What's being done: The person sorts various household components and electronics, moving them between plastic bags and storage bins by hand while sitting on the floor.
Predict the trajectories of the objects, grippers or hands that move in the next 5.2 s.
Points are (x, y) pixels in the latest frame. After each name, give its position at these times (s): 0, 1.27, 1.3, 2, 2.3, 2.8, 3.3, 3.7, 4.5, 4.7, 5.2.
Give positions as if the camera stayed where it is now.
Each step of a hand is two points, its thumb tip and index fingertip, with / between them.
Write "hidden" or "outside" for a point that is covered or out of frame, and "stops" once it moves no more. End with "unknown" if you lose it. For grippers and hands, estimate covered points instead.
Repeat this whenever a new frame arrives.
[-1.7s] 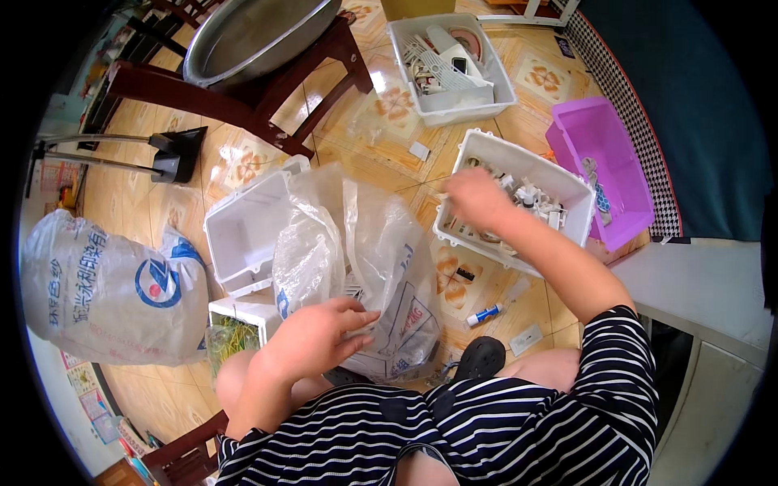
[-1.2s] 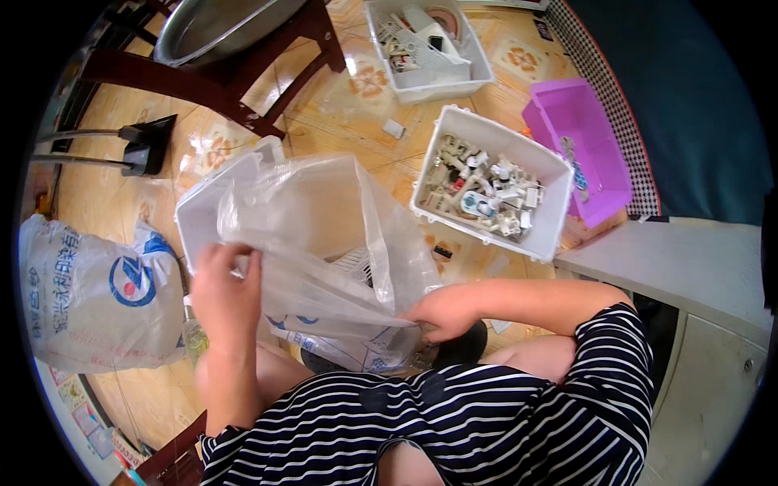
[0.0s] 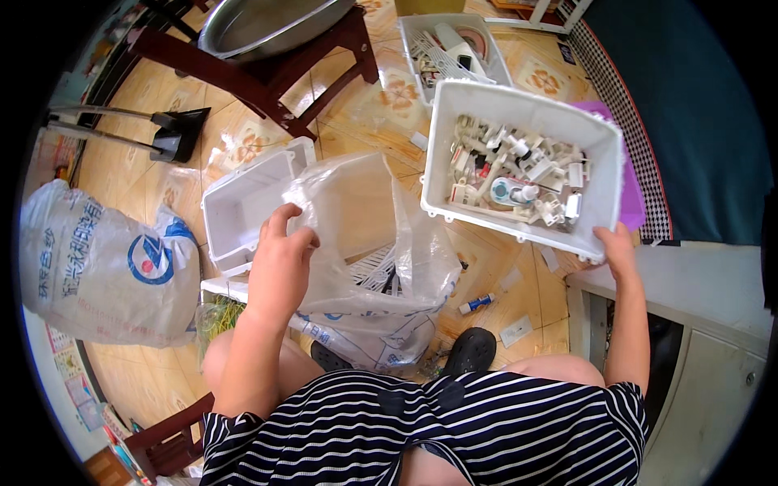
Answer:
translucent woven sack with blue PVC lettering: (365, 267) (364, 312) (364, 312) (348, 325) (362, 327) (359, 327) (358, 328) (354, 332) stops
white plastic bin for circuit breakers and taps: (523, 168) (463, 222) (464, 222) (420, 235) (400, 231) (401, 237) (399, 238) (394, 240) (400, 245) stops
left hand: (304, 254)/(311, 243) (353, 241)/(337, 246) (359, 247)/(341, 244) (346, 226)/(353, 209) (347, 228)/(337, 229) (349, 234)/(334, 234) (348, 237)/(331, 238) (343, 241)/(327, 243) (350, 244)/(337, 243) stops
right hand: (598, 228)/(594, 224) (587, 236)/(581, 199) (588, 235)/(582, 200) (497, 209)/(480, 172) (424, 272)/(423, 272) (414, 266)/(418, 264) (415, 243)/(415, 239) (424, 191)/(413, 186) (411, 219)/(415, 213) (407, 230)/(416, 216) (407, 213)/(407, 214)

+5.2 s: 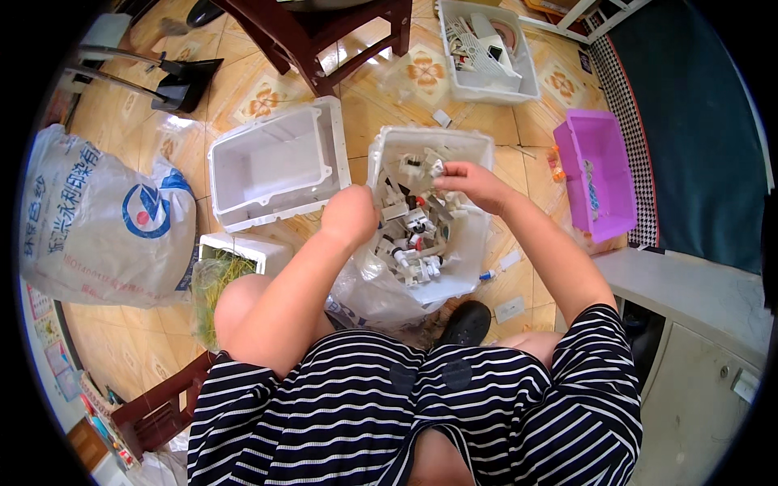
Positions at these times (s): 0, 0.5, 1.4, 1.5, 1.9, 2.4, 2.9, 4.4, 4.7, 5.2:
translucent woven sack with blue PVC lettering: (371, 300) (375, 296) (368, 293) (367, 298) (360, 294) (376, 302) (373, 303) (377, 298) (371, 292) (373, 276)
white plastic bin for circuit breakers and taps: (428, 213) (427, 213) (432, 206) (428, 207) (430, 211) (428, 211) (423, 211) (419, 208) (421, 204) (405, 165)
small grey metal part: hidden (469, 197) (570, 306) (589, 332) hidden hidden hidden hidden hidden hidden
left hand: (377, 210)/(363, 207) (377, 210)/(360, 207) (364, 210)/(344, 207) (361, 211)/(344, 209) (359, 216)/(339, 214) (369, 211)/(353, 210) (366, 209)/(349, 209) (361, 211)/(346, 211) (354, 186)/(342, 189) (318, 153)/(307, 167)
right hand: (436, 183)/(433, 185) (462, 182)/(461, 191) (580, 290)/(569, 293) (603, 321)/(594, 320) (647, 352)/(642, 354) (520, 249)/(513, 245) (462, 222)/(462, 203) (413, 248)/(400, 230) (492, 223)/(488, 224) (437, 256)/(426, 251)

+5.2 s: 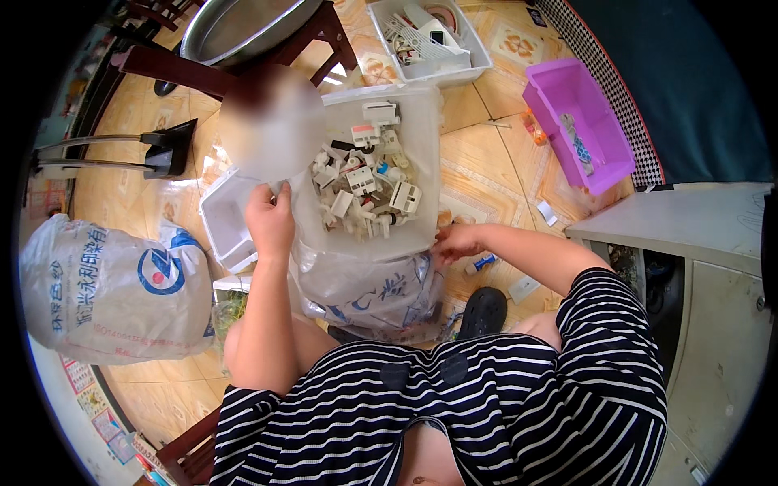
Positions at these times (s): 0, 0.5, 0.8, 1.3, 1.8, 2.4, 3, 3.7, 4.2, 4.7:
translucent woven sack with blue PVC lettering: (368, 286) (377, 280) (373, 282) (374, 277) (370, 279) (422, 184) (396, 161) (331, 152) (414, 154) (398, 162)
white plastic bin for circuit breakers and taps: (368, 173) (375, 177) (366, 157) (360, 151) (368, 158) outside (405, 6) (510, 63) (504, 18) (536, 53)
left hand: (285, 185)/(279, 200) (294, 193)/(280, 207) (281, 189)/(277, 200) (265, 182)/(265, 189) (285, 175)/(283, 184) (258, 9)/(245, 19) (260, 138)/(250, 84) (283, 173)/(278, 143) (287, 143)/(266, 109) (312, 199)/(326, 164)
right hand: (432, 252)/(422, 249) (463, 245)/(466, 234) (468, 213)/(473, 207) (473, 255)/(457, 238) (446, 242)/(453, 187) (582, 53)/(585, 79) (537, 87)/(539, 65) (568, 111)/(573, 91) (602, 98)/(592, 88) (598, 127)/(614, 108)

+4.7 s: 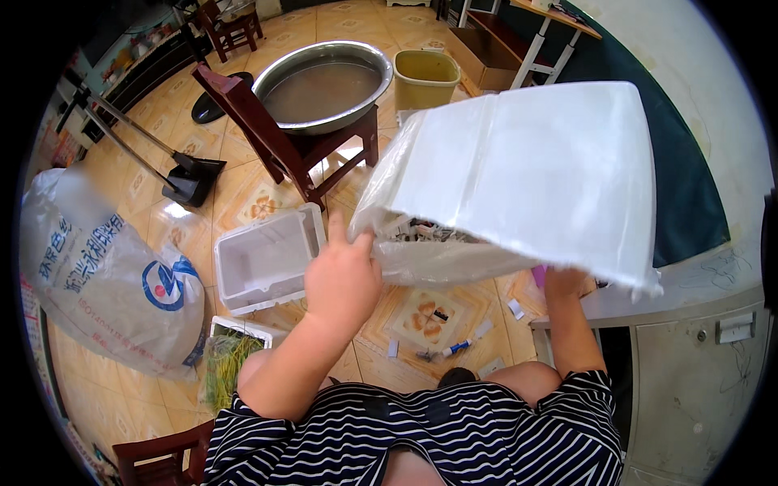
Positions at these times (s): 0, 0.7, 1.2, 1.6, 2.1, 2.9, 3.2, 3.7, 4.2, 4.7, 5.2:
translucent woven sack with blue PVC lettering: (425, 253) (469, 278) (462, 229) (466, 244) (464, 243) (361, 229) (357, 228) (340, 244) (320, 245) (338, 236) (333, 233)
white plastic bin for circuit breakers and taps: (523, 182) (564, 169) (619, 154) (622, 185) (583, 210) (599, 222) (587, 216) (565, 229) stops
white plastic bin of mixed scrap with a pink ring: (451, 160) (451, 160) (451, 160) (451, 160) (451, 160) (451, 160) (451, 160) (456, 150) (475, 245) (475, 262) (475, 262)
white licence plate: (454, 177) (454, 177) (454, 177) (454, 177) (454, 177) (454, 177) (454, 177) (454, 177) (454, 177) (497, 274) (487, 316)
left hand: (363, 266)/(375, 243) (395, 292)/(404, 226) (402, 277)/(393, 212) (388, 308)/(406, 238) (377, 305)/(401, 234) (217, 250)/(226, 192) (215, 256)/(225, 196) (189, 288)/(192, 233) (172, 257)/(173, 210) (197, 235)/(201, 190) (196, 234)/(202, 192)
right hand: (560, 237)/(574, 221) (606, 231)/(616, 220) (647, 224)/(642, 215) (619, 231)/(611, 222) (576, 243)/(567, 238) (595, 246)/(586, 244) (578, 233)/(569, 227) (445, 197)/(438, 186) (482, 304)/(476, 295) (512, 295)/(513, 287) (508, 325)/(504, 319)

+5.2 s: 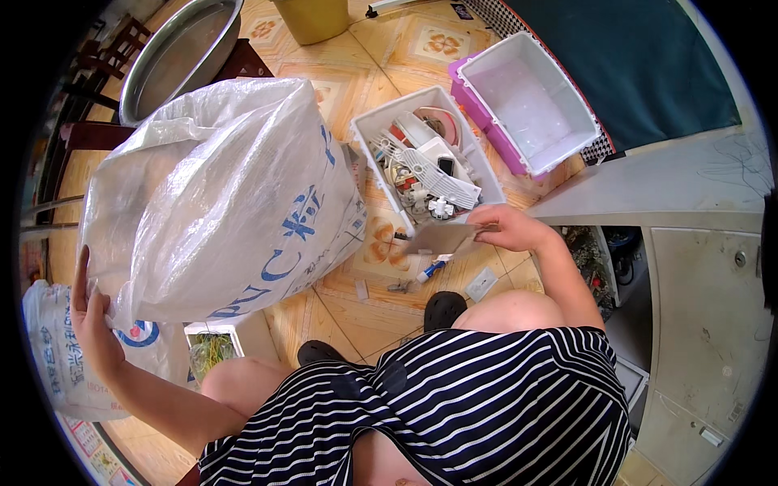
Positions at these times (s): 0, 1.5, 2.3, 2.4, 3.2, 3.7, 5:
white licence plate: (442, 238) (581, 267) (616, 236) stops
white card with rounded corners: hidden hidden hidden hidden hidden (412, 201) (424, 190)
left hand: (100, 294)/(89, 251) (95, 267)/(92, 237) (103, 271)/(98, 236) (103, 270)/(99, 236) (110, 270)/(102, 231) stops
right hand: (477, 240)/(471, 232) (599, 280)/(600, 277) (466, 202)/(472, 190) (464, 198)/(470, 185) (458, 186)/(465, 171) (428, 206)/(435, 189) (426, 220)/(441, 184)

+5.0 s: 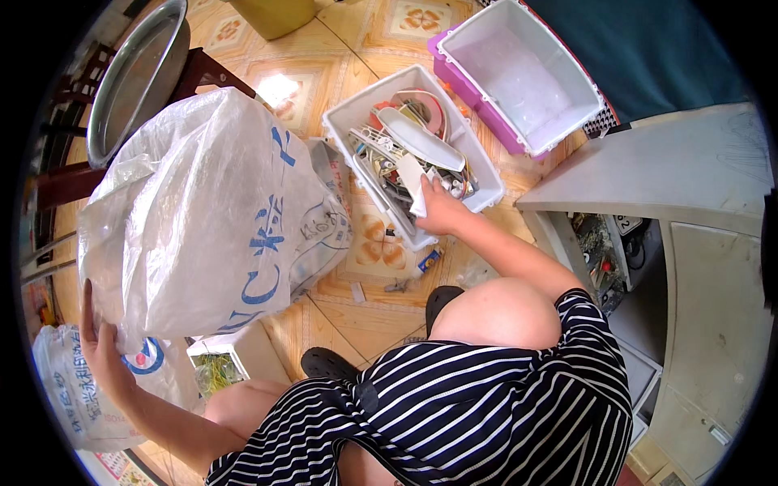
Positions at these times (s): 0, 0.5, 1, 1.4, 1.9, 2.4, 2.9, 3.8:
white card with rounded corners: (413, 180) (447, 150) (431, 200) (397, 230) (364, 239) (427, 235) (390, 228) (430, 274)
white card with Apple logo: hidden (452, 172) (446, 175) (416, 193) (341, 268) (348, 240) (343, 261) (352, 263)
left hand: (104, 322)/(90, 284) (105, 319)/(89, 281) (97, 316)/(83, 291) (358, 314)/(359, 275) (346, 262)/(348, 249) (322, 247)/(334, 240) (322, 246)/(335, 235) (355, 276)/(359, 261)
right hand: (417, 214)/(430, 172) (463, 183)/(463, 162) (465, 188)/(463, 176) (448, 208)/(443, 195) (493, 234)/(486, 225) (461, 220)/(453, 206) (449, 229)/(440, 228) (374, 257)/(368, 243)

